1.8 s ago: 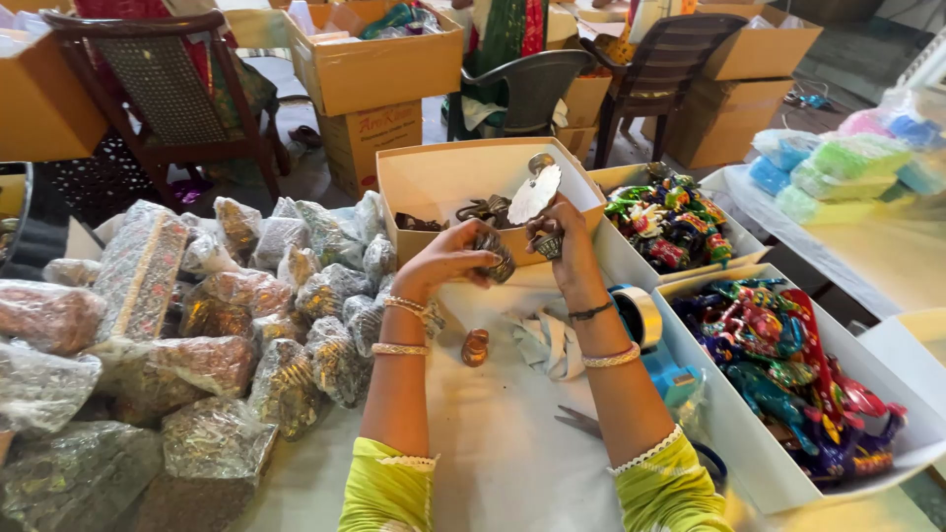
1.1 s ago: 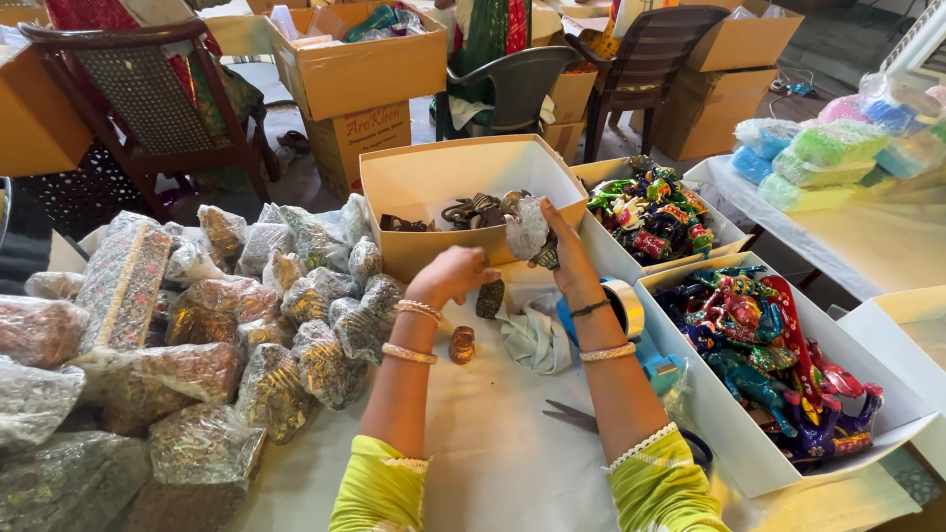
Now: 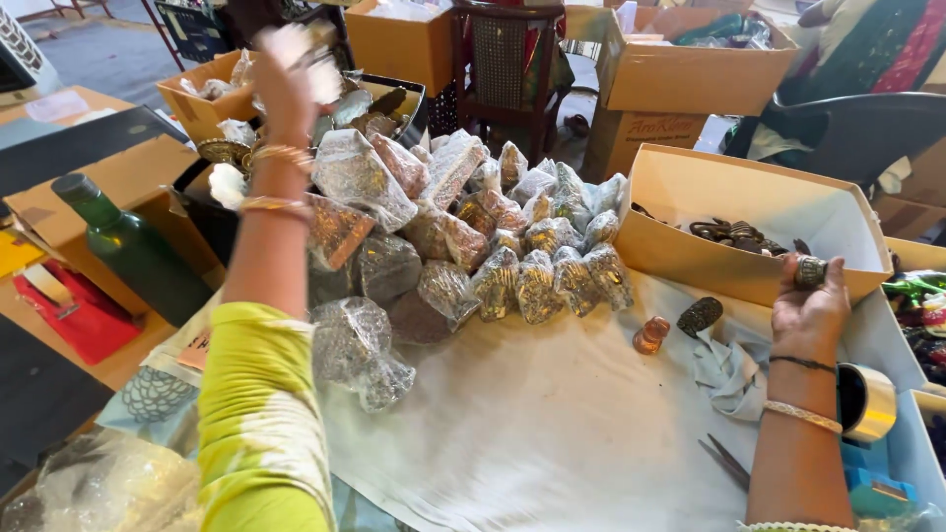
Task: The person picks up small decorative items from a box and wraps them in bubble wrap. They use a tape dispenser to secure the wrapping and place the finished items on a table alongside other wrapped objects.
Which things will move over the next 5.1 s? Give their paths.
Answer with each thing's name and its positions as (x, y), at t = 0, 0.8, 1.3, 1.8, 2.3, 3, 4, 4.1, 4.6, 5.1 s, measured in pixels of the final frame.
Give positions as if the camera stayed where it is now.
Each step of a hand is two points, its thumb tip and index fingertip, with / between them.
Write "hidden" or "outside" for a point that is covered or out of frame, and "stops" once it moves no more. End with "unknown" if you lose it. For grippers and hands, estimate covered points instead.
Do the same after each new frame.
small round patterned metal ornament: (809, 272) (752, 256) (751, 289) (746, 303) (746, 303) hidden hidden hidden hidden hidden
tan cardboard box with white interior: (751, 225) (751, 225) (751, 225) (733, 207) (741, 205) (744, 208) (723, 208) stops
right hand: (847, 258)/(826, 254) (767, 250)/(765, 240) (743, 286)/(761, 268) (769, 266)/(791, 244) (775, 287)/(774, 278) (770, 309)/(764, 310) (769, 309)/(761, 309) (769, 307)/(760, 309) (766, 313)/(758, 308) (764, 313)/(754, 310)

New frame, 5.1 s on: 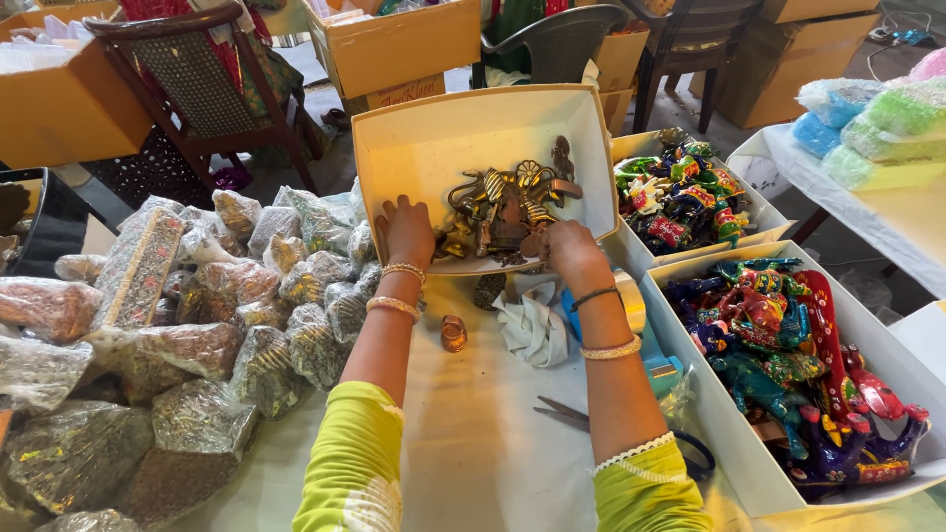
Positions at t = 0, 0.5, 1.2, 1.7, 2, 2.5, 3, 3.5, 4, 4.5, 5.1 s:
small round wheel-patterned metal piece: hidden hidden hidden hidden hidden (558, 146) (698, 222) (695, 268) stops
left hand: (419, 227)/(421, 222) (460, 276)/(463, 270) (464, 276)/(467, 272) (460, 277)/(467, 273) (465, 277)/(470, 272) (463, 278)/(471, 273) (465, 273)/(468, 271) stops
right hand: (555, 257)/(547, 258) (550, 263)/(552, 255) (555, 167)/(544, 151) (546, 179)/(544, 165) (560, 179)/(545, 167) (564, 148)/(570, 134) (692, 209)/(691, 205) (697, 259)/(696, 254) (591, 189)/(589, 186) (589, 203)/(584, 167) (576, 189)/(575, 168)

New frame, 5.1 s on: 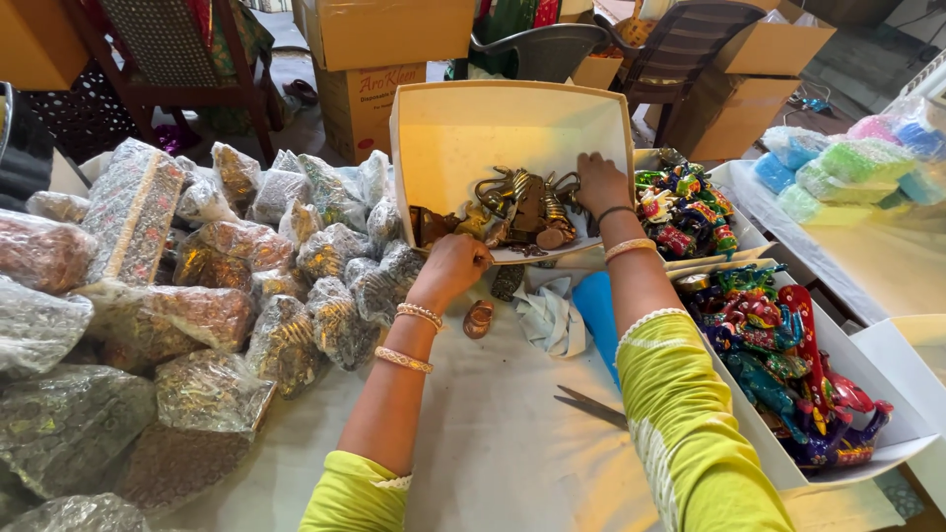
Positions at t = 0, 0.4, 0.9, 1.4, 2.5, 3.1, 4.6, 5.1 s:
left hand: (483, 261)/(488, 259) (485, 263)/(491, 260) (487, 263)/(492, 260) (487, 263)/(492, 260) (486, 264)/(491, 261) (485, 262)/(490, 259) (474, 249)/(488, 221) (478, 253)/(484, 197)
right hand: (580, 197)/(581, 176) (551, 203)/(569, 201) (558, 224)/(557, 221) (544, 237)/(544, 230) (516, 187)/(521, 179) (482, 214)/(482, 200) (542, 198)/(559, 190) (543, 178)/(551, 195)

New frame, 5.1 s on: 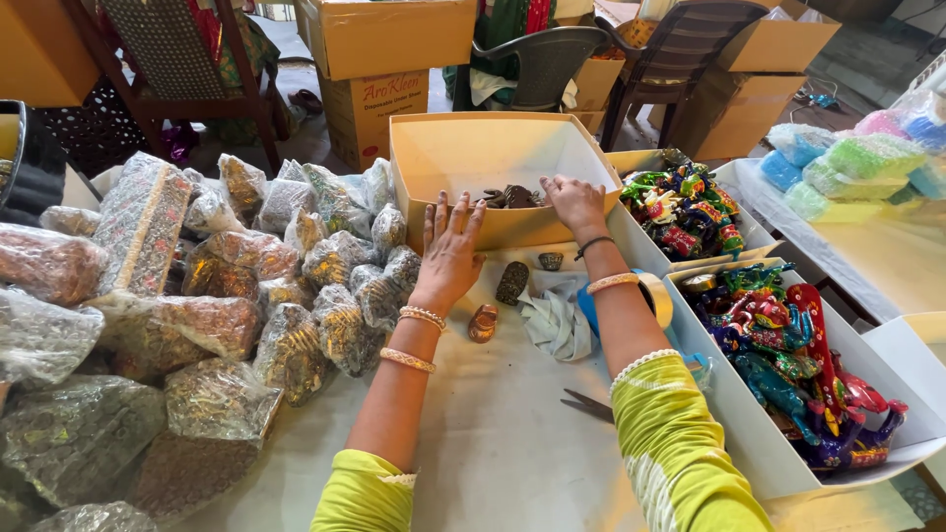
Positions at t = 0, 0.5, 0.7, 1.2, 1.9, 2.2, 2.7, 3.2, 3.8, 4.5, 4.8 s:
dark patterned cylindrical ornament: (511, 282) (511, 282) (511, 282) (513, 276) (488, 279) (489, 282) (506, 252) (671, 248) (707, 292) (721, 307) (721, 307)
small round patterned metal ornament: (550, 260) (547, 254) (542, 256) (530, 261) (511, 269) (508, 272) hidden hidden hidden (758, 336) (758, 336)
small copper-colored figurine: (482, 322) (482, 322) (483, 317) (493, 308) (457, 323) (460, 323) (460, 322) (459, 322) (461, 321) (455, 322) (465, 322)
crumpled white cloth rag: (556, 322) (556, 322) (556, 322) (556, 322) (556, 322) (556, 322) (556, 322) (556, 322) (556, 322) (556, 322) (528, 305)
left hand: (478, 255)/(481, 200) (497, 288)/(494, 270) (493, 327)/(493, 307) (498, 323)/(492, 314) (468, 339)/(466, 314) (470, 338)/(471, 314) (472, 337)/(471, 313) (470, 338)/(471, 316) (471, 336)/(471, 313) (471, 331)/(462, 307) (471, 322)/(473, 308)
right hand: (542, 179)/(550, 195) (540, 248)/(549, 236) (537, 266)/(538, 252) (524, 284)/(506, 254) (502, 285)/(475, 254) (500, 291)/(478, 264) (506, 267)/(516, 231) (658, 259)/(686, 248) (726, 317)/(759, 301) (580, 292)/(586, 276) (529, 314)/(525, 291)

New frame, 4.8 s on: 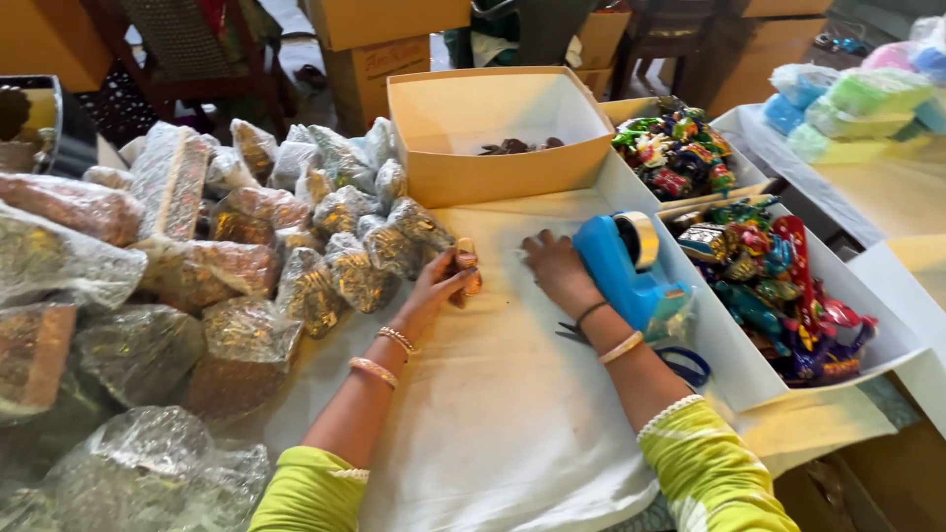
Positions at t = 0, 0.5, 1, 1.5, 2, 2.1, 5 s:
small copper-colored figurine: (466, 272) (474, 267) (484, 260) (497, 253) (468, 265) (470, 268) hidden
crumpled white cloth rag: (528, 257) (478, 245) (503, 271) (494, 330) (559, 233) (563, 268) hidden
left hand: (471, 271)/(473, 259) (455, 258)/(482, 256) (501, 262)/(501, 260) (508, 264)/(498, 248) (481, 275)/(475, 259) (484, 282)/(474, 252) outside
right hand: (529, 265)/(525, 244) (476, 268)/(469, 240) (512, 246)/(504, 246) (505, 268)/(489, 272) (514, 258)/(520, 234) (492, 273)/(494, 255) (327, 496)/(300, 489)

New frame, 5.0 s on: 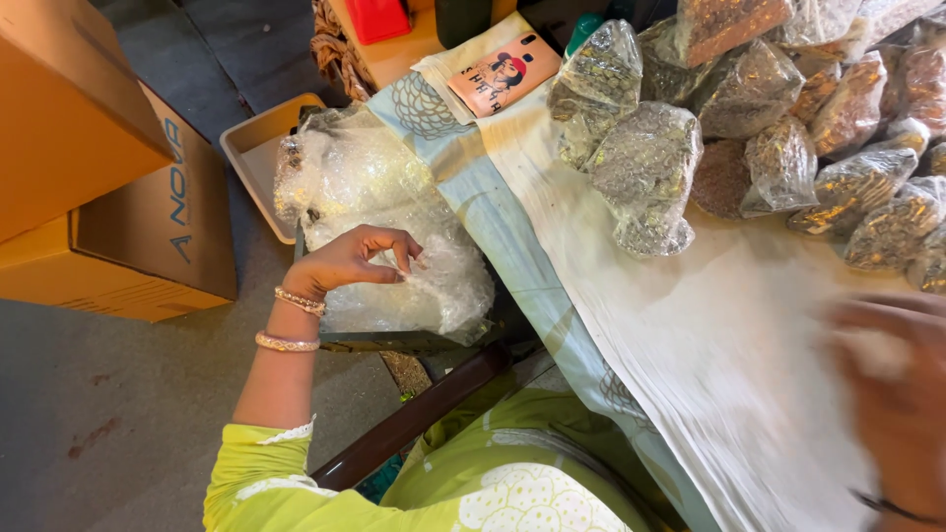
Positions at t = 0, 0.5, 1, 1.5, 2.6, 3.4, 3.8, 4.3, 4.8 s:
crumpled bubble wrap bunch: (443, 288) (460, 294) (594, 281) (570, 248) (513, 244) (517, 239) (508, 264) (513, 245) (496, 260)
small clear bubble wrap piece: hidden hidden (401, 319) (454, 277) hidden hidden hidden hidden hidden
left hand: (400, 283)/(403, 276) (418, 283)/(423, 247) (352, 321)/(366, 291) (407, 244)/(416, 226) (346, 299)/(348, 269) (336, 262)/(362, 246) (474, 272)/(473, 253) (489, 270)/(471, 178) (469, 285)/(475, 227)
right hand: (766, 325)/(780, 302) (489, 272)/(487, 245) (637, 260)/(620, 220) (620, 251)/(607, 218) (543, 258)/(552, 209) (542, 260)/(565, 203) (543, 267)/(524, 234) (582, 232)/(555, 232) (587, 225)/(563, 229)

